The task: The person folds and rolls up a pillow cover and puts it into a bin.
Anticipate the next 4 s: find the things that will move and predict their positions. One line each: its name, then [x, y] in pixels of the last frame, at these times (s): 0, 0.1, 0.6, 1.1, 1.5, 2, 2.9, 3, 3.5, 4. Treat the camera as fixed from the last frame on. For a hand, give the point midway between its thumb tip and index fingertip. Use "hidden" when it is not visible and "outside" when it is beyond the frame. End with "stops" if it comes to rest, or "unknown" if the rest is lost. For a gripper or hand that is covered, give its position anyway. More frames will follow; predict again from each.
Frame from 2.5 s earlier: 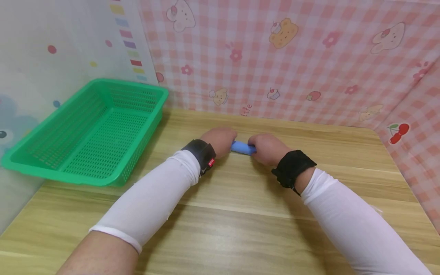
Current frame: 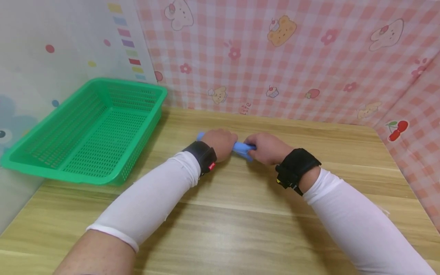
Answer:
blue patterned pillow cover: [234, 146] [233, 146] [229, 144] [228, 143] [224, 138] [215, 124] [164, 108] [156, 107] [125, 100] [114, 102]
left hand: [229, 145] [228, 145] [227, 145] [227, 144] [223, 140] [220, 130] [175, 114] [168, 114] [134, 109] [115, 107]
right hand: [244, 151] [243, 151] [241, 154] [247, 151] [256, 142] [269, 138] stops

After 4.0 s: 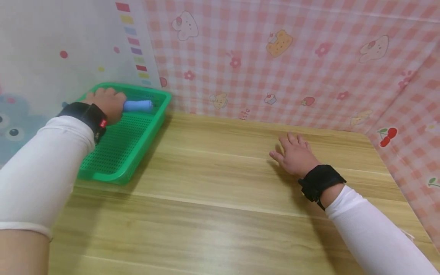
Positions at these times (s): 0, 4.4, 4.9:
blue patterned pillow cover: [122, 105] hidden [122, 138]

